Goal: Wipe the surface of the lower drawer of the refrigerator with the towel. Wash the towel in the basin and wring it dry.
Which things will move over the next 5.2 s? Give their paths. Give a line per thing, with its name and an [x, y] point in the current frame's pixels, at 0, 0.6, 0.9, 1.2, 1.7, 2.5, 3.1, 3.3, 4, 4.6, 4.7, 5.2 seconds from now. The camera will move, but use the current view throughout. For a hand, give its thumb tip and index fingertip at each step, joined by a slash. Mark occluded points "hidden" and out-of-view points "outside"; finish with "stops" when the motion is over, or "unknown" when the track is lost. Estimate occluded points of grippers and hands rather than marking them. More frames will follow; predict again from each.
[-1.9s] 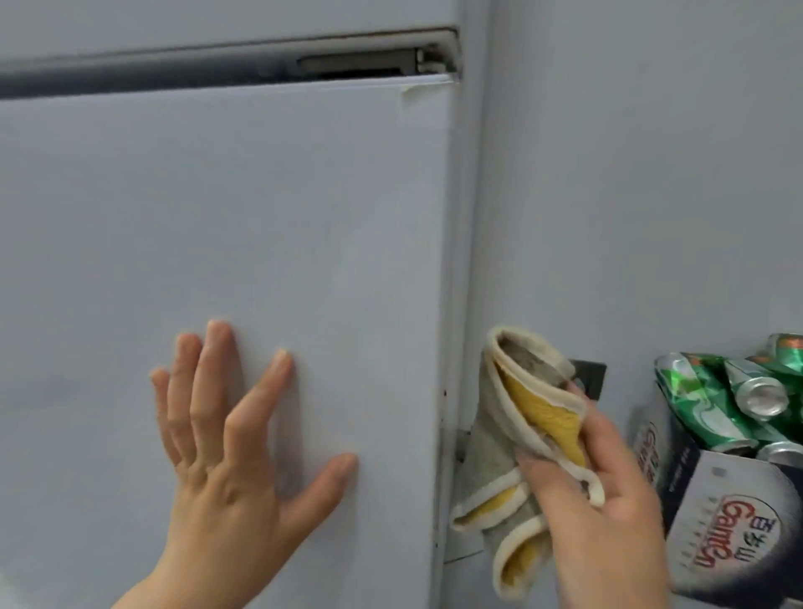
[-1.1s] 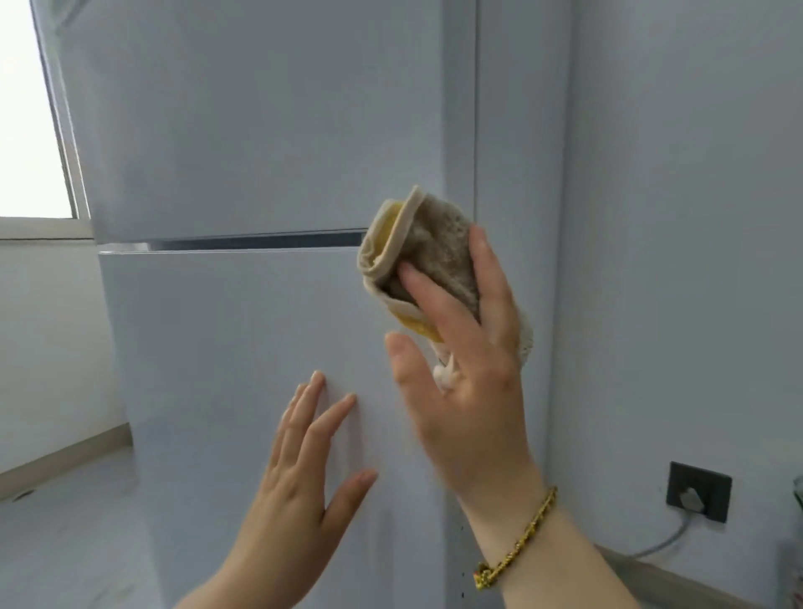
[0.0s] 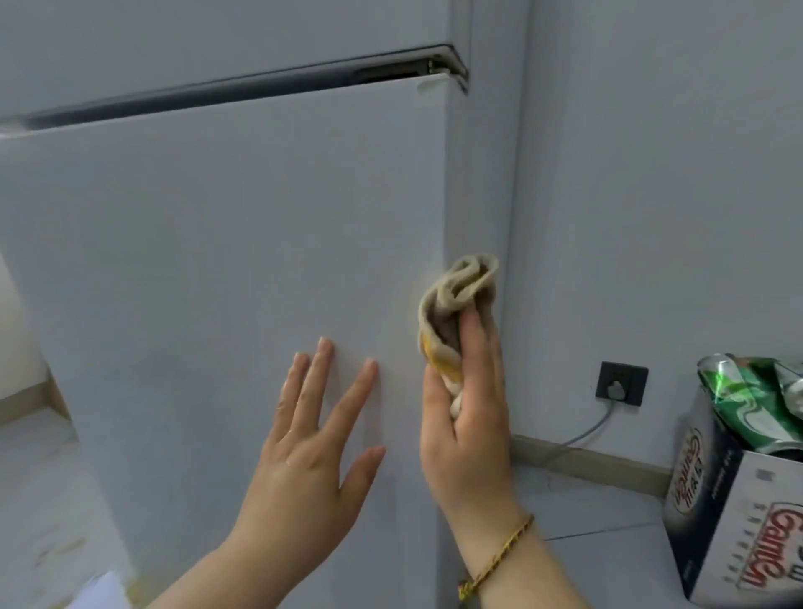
grey and yellow towel: [457, 324] [472, 501] [474, 535] [473, 587] outside outside outside [451, 594] [370, 515] [138, 561] [78, 537] hidden
left hand: [390, 435]/[376, 350] [364, 446]/[378, 365] [375, 561]/[408, 478] [358, 557]/[403, 478] outside/[402, 541] outside/[387, 531] outside/[398, 543] outside/[405, 544] outside/[226, 561] outside outside unknown
right hand: [427, 349]/[446, 285] [459, 487]/[461, 455] [460, 527]/[462, 490] [462, 569]/[460, 534] outside outside outside/[457, 566] [450, 566]/[449, 513] [335, 522]/[306, 501] [146, 536]/[146, 507] [54, 496]/[61, 480] unknown

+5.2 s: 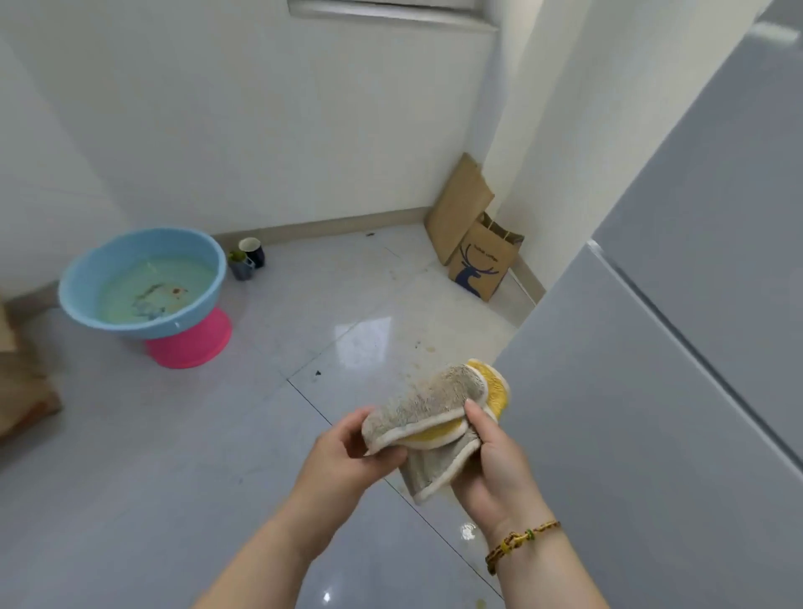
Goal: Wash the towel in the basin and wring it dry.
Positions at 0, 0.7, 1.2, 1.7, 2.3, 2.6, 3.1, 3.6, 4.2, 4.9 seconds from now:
grey and yellow towel: [439, 422] [104, 202] [12, 151] [93, 218] [154, 300] [157, 304] [149, 291] [151, 293] [141, 283] [154, 295]
left hand: [407, 463]/[410, 424] [106, 170]/[107, 181] [8, 126]/[23, 135] [68, 219]/[80, 215] [132, 288]/[115, 283] [138, 286]/[135, 297] [140, 271]/[144, 277] [141, 265]/[154, 270] [127, 291]/[133, 282] [141, 275]/[136, 281]
right hand: [454, 396]/[429, 390] [127, 174]/[109, 158] [24, 163]/outside [117, 212]/[103, 211] [167, 285]/[171, 278] [157, 283]/[178, 286] [140, 274]/[144, 274] [140, 266]/[144, 274] [170, 283]/[159, 289] [150, 271]/[148, 269]

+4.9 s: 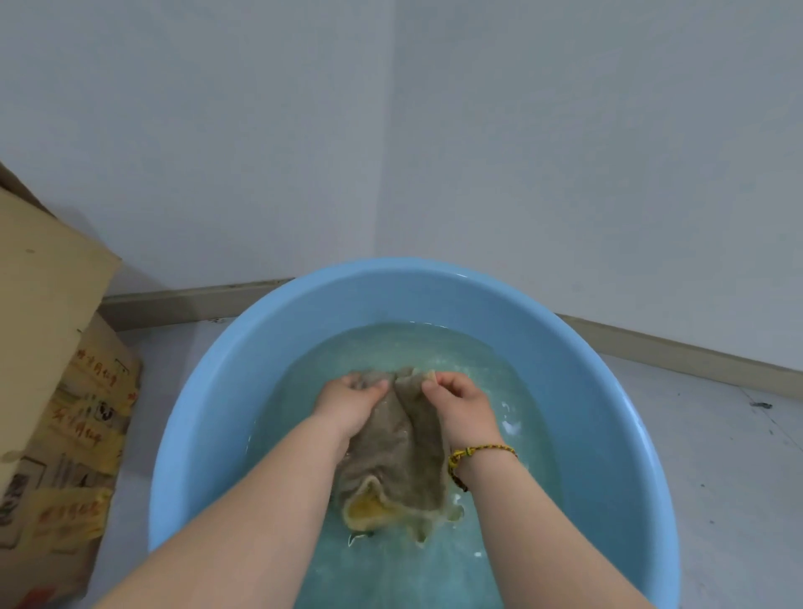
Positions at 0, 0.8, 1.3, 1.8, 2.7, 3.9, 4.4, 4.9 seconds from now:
grey and yellow towel: [399, 450] [426, 470] [437, 470] [403, 476] [434, 437] [398, 457] [437, 445] [458, 452]
left hand: [388, 380]/[364, 375] [405, 357]/[423, 400] [452, 365]/[433, 380] [386, 426]/[380, 430] [419, 330]/[452, 367] [450, 435]/[443, 363] [419, 470]/[421, 420] [429, 432]/[430, 431]
right hand: [419, 385]/[422, 386] [437, 342]/[439, 390] [456, 363]/[469, 389] [449, 448]/[451, 457] [451, 355]/[459, 387] [427, 430]/[430, 426] [457, 429]/[433, 417] [421, 478]/[464, 489]

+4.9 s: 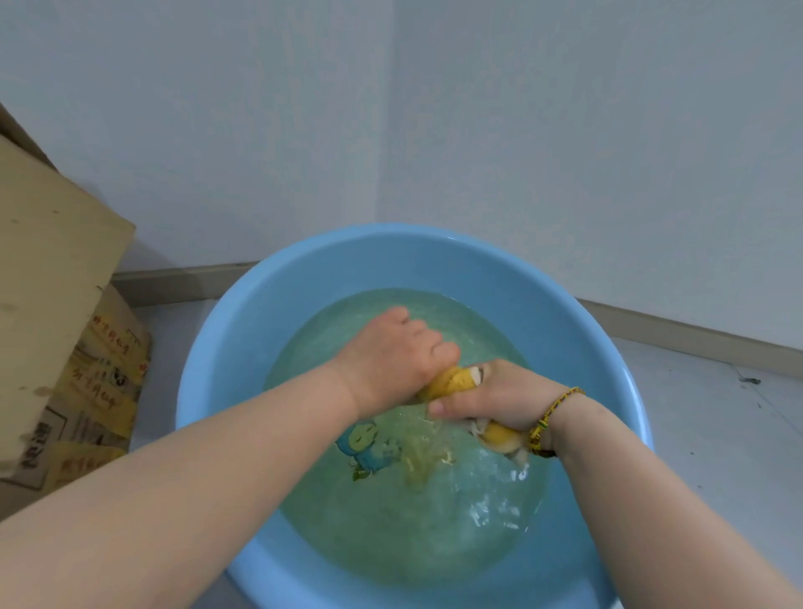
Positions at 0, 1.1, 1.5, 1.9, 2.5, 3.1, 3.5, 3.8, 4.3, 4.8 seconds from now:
grey and yellow towel: [454, 387] [404, 375] [434, 366] [429, 390] [452, 332] [464, 313] outside hidden hidden hidden
left hand: [427, 372]/[428, 373] [386, 265]/[389, 310] [450, 306]/[470, 287] [403, 417]/[416, 390] [434, 312]/[437, 317] [468, 318]/[460, 272] outside unknown
right hand: [421, 409]/[459, 414] [358, 426]/[423, 432] [453, 390]/[456, 360] [451, 398]/[428, 354] [424, 362]/[448, 359] [440, 359]/[455, 334] outside unknown

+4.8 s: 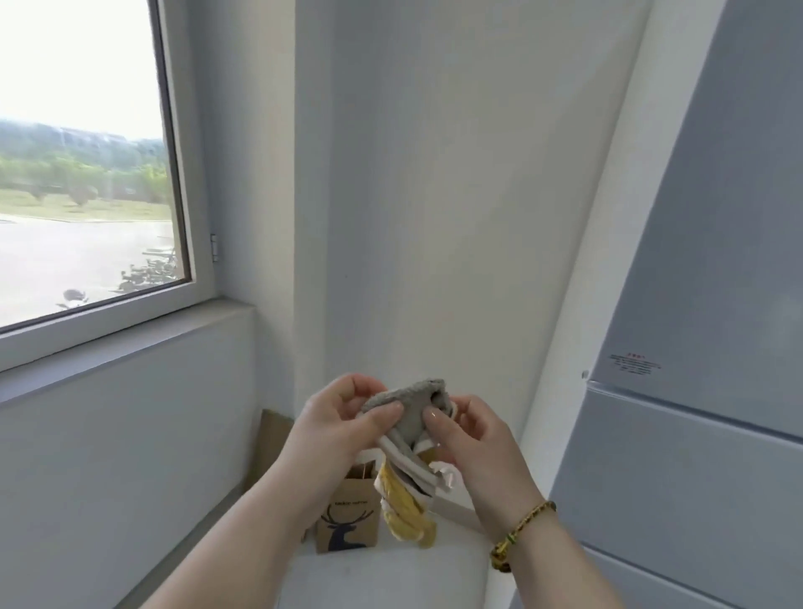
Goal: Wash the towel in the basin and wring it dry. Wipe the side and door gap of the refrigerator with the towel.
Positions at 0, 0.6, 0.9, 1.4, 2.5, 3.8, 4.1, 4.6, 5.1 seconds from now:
grey and yellow towel: [408, 455] [425, 327] [436, 325] [480, 301] [533, 248] [691, 67] outside outside [689, 49]
left hand: [398, 404]/[394, 399] [426, 290]/[428, 282] [445, 290]/[430, 295] [490, 282]/[490, 270] [558, 239]/[567, 231] [624, 135]/[658, 139] [641, 97]/[661, 59] [613, 118]/[629, 77] [645, 108]/[662, 74]
right hand: [418, 411]/[421, 413] [435, 317]/[441, 309] [460, 302]/[454, 311] [491, 282]/[500, 272] [532, 229]/[543, 218] [690, 81]/[701, 71] outside outside [676, 65]/[708, 49]

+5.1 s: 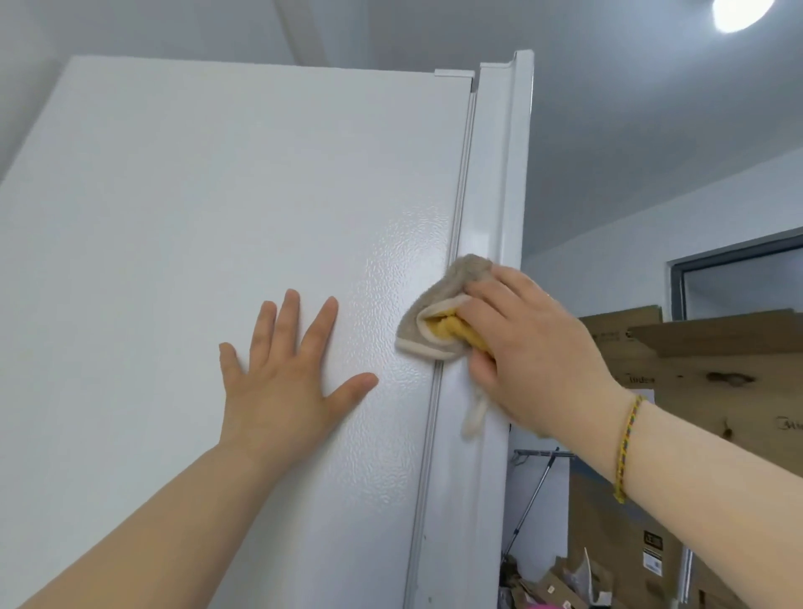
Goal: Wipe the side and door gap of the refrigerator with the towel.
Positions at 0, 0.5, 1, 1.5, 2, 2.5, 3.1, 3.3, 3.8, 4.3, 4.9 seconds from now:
grey and yellow towel: [454, 316] [448, 309] [433, 452] [423, 529] outside outside outside outside outside outside outside
left hand: [387, 360]/[325, 289] [369, 375]/[317, 297] [324, 598]/[282, 498] outside/[277, 518] outside/[273, 520] outside/[276, 513] outside outside outside outside outside
right hand: [474, 340]/[464, 326] [466, 338]/[459, 315] [458, 476]/[444, 445] [452, 545]/[435, 515] [453, 600]/[435, 588] outside outside outside outside outside outside

